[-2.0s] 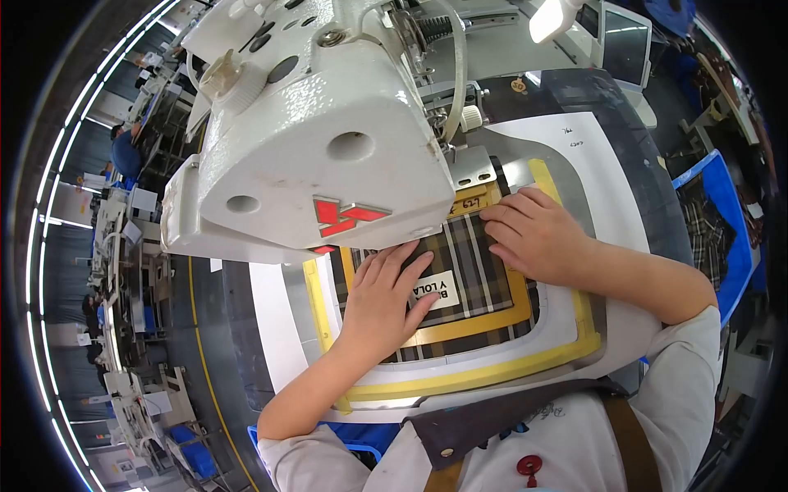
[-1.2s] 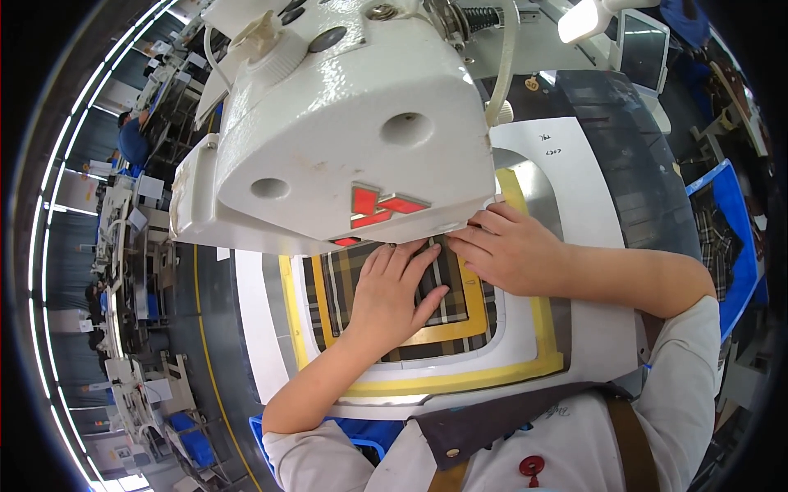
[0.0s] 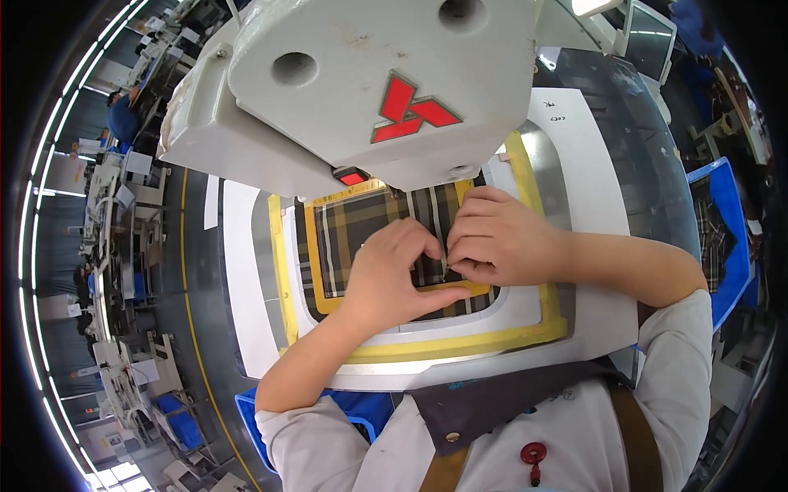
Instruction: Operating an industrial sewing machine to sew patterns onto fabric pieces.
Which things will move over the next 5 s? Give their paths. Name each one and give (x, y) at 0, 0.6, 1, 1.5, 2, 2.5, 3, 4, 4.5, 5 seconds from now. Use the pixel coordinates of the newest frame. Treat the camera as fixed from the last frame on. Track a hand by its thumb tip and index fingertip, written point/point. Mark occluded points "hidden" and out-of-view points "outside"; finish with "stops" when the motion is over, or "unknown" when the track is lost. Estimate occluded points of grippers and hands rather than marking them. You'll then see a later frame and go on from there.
plaid fabric panel with labeled pocket: (392, 244) (393, 246) (392, 245) (391, 246) (392, 245) (391, 226) (388, 206) (388, 204) (402, 196) (451, 144)
left hand: (455, 287)/(433, 255) (450, 284)/(452, 279) (446, 276)/(455, 268) (445, 268)/(456, 227) (437, 284)/(451, 249) (441, 288)/(448, 247) (438, 242)/(442, 202) (432, 239)/(437, 210) (433, 264)/(439, 251) (403, 289)/(411, 273)
right hand: (461, 265)/(460, 258) (485, 270)/(472, 267) (495, 272)/(475, 272) (482, 296)/(471, 276) (480, 295)/(468, 275) (480, 268)/(465, 246) (483, 219)/(475, 200) (487, 209)/(487, 192) (508, 206)/(502, 189) (572, 196)/(569, 181)

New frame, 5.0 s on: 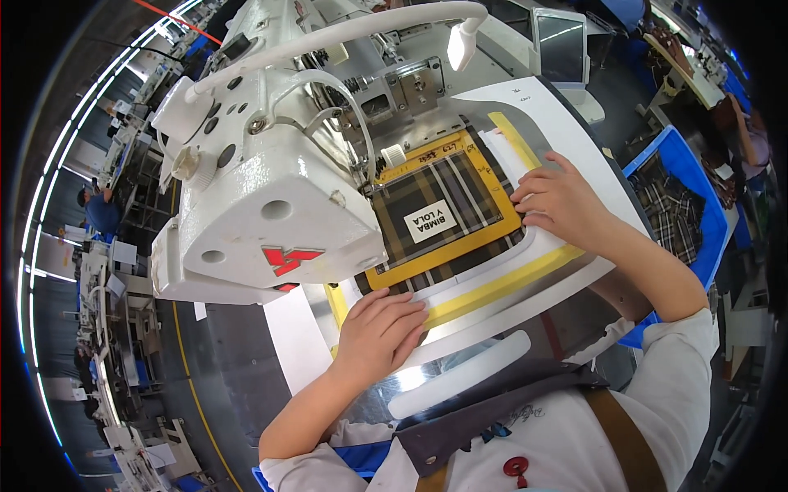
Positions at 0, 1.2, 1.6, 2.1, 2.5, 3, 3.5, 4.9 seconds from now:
plaid fabric panel with labeled pocket: (431, 212) outside hidden hidden hidden hidden hidden outside
thin white backing strip: hidden (449, 351) (486, 339) (465, 324) (454, 311) (428, 250) (442, 235) hidden
stack of white backing strips: (463, 379) (454, 353) (488, 343) (492, 350) stops
left hand: (420, 327)/(423, 313) outside (453, 356)/(442, 345) (452, 326)/(442, 324) (445, 318)/(426, 317) (445, 298)/(429, 258) (444, 300)/(430, 257) (196, 431)/(189, 422)
right hand: (528, 224)/(524, 213) (505, 340)/(502, 338) (529, 332)/(523, 331) (479, 317)/(479, 305) (466, 301)/(470, 296) (422, 250)/(439, 237) (470, 230)/(484, 219) (524, 337)/(490, 331)

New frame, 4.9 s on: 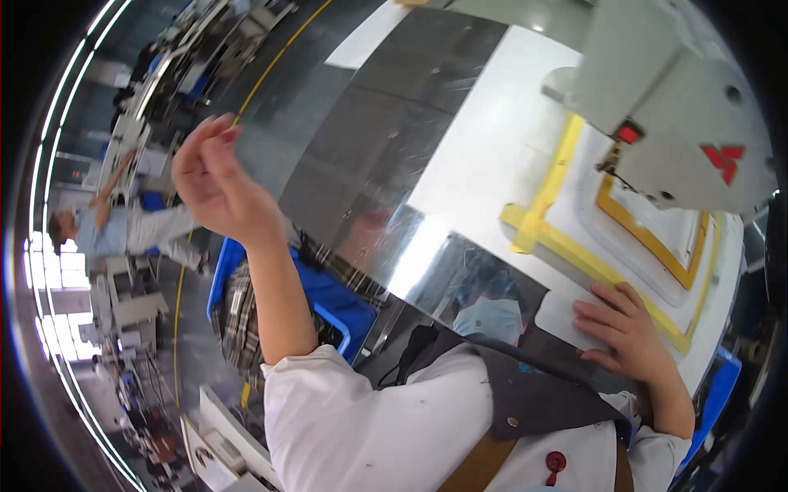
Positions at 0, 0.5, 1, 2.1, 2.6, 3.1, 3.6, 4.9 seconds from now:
plaid fabric panel: hidden hidden hidden (476, 211) (534, 221) (598, 245) (636, 209) (658, 215)
left hand: (205, 138)/(208, 123) (377, 252)/(371, 244) (294, 234)/(298, 234) (520, 139)/(514, 113) (508, 147)/(516, 121) (545, 123)/(552, 108) (532, 117)/(538, 101) (535, 274)/(563, 246)
right hand: (586, 358)/(579, 325) (575, 364)/(564, 339) (573, 361)/(559, 340) (525, 244)/(509, 214) (585, 276)/(583, 243) (668, 313)/(671, 293) (690, 189)/(693, 186) (619, 330)/(642, 301)

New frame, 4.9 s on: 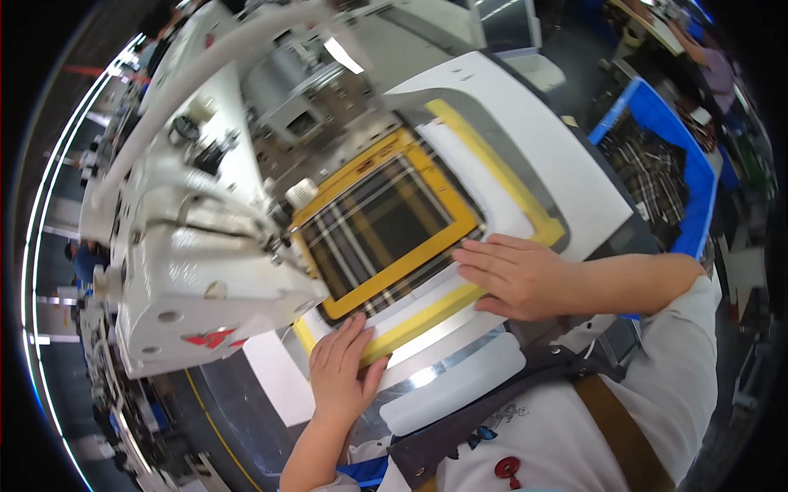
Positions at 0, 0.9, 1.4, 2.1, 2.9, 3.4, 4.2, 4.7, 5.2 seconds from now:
plaid fabric panel: (384, 229) (384, 229) (384, 229) (384, 229) (391, 241) (390, 240) (385, 235) (382, 241) (379, 263)
plaid pocket piece with white label: hidden (632, 189) (516, 139) (367, 225) (382, 217) (385, 214) (380, 211) (381, 219) (380, 244)
left hand: (382, 360)/(369, 332) (353, 356)/(347, 333) (368, 355)/(359, 333) (306, 261)/(301, 243) (313, 262)/(302, 238) (315, 250)/(308, 223) unknown
right hand: (480, 304)/(465, 268) (652, 173)/(653, 175) (557, 76)/(522, 69) (393, 184)/(388, 183) (372, 310)/(353, 297) (376, 300)/(356, 288) (377, 290)/(365, 280) (379, 308)/(361, 294) (344, 275)/(326, 253)

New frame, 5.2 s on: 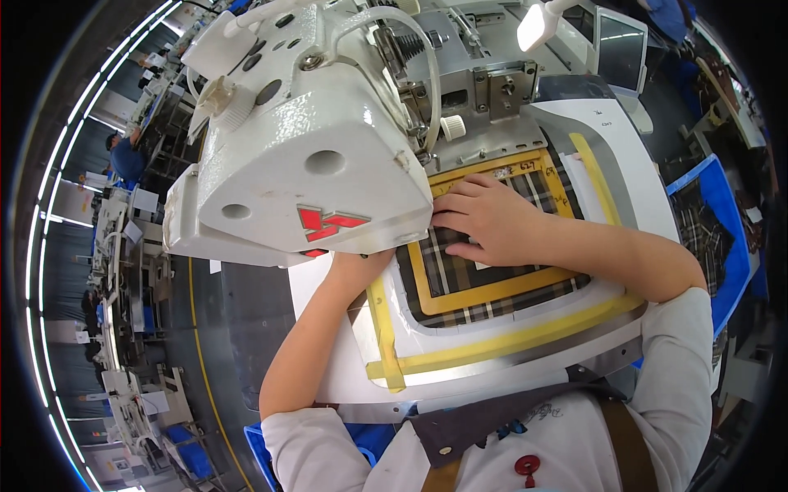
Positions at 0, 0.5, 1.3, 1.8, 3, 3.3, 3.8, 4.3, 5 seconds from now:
plaid fabric panel: (490, 252) (485, 244) (490, 256) (490, 252) (497, 245) (497, 242) (489, 238) (484, 243) (480, 228)
plaid pocket piece with white label: (486, 234) (486, 234) (489, 236) (493, 236) (497, 230) (497, 228) (489, 226) (487, 225) (479, 213)
left hand: (384, 232)/(395, 215) (384, 237)/(378, 218) (467, 274)/(473, 236) (465, 273)/(474, 238) (514, 261)/(516, 216) (525, 261)/(521, 212) (527, 260)/(518, 212) (520, 302)/(528, 263) (515, 274)/(515, 235)
right hand: (450, 250)/(439, 223) (469, 253)/(454, 222) (551, 224)/(542, 195) (549, 224)/(541, 197) (539, 238)/(529, 204) (539, 237)/(528, 206) (555, 279)/(547, 261) (553, 279)/(545, 259) (541, 254)/(532, 234)

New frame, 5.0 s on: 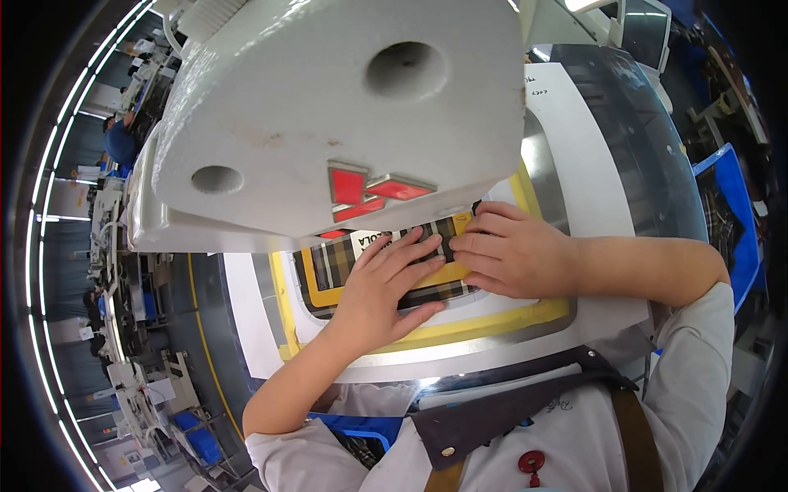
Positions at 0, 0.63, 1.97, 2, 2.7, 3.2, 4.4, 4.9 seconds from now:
plaid fabric panel: (388, 256) (373, 238) (399, 217) (399, 217) (435, 214) (152, 382) hidden hidden
plaid pocket piece with white label: (379, 244) hidden (409, 180) (409, 180) hidden hidden hidden hidden
stack of white backing strips: hidden (490, 388) (461, 382) (459, 385) (384, 394) (374, 377) (415, 339) (423, 338)
thin white backing strip: hidden hidden hidden hidden hidden (391, 366) (408, 314) (382, 275)
left hand: (438, 304)/(439, 260) (423, 250)/(400, 219) (439, 379)/(458, 363) (437, 384)/(455, 367) (456, 312)/(467, 272) (176, 424)/(164, 405) (389, 316)/(380, 319) (363, 290)/(345, 288)
right hand: (474, 282)/(461, 260) (466, 216)/(462, 204) (500, 214)/(500, 204) (505, 213)/(504, 205) (532, 309)/(534, 303) (458, 359)/(443, 348) (428, 325)/(432, 297) (408, 281)/(433, 269)

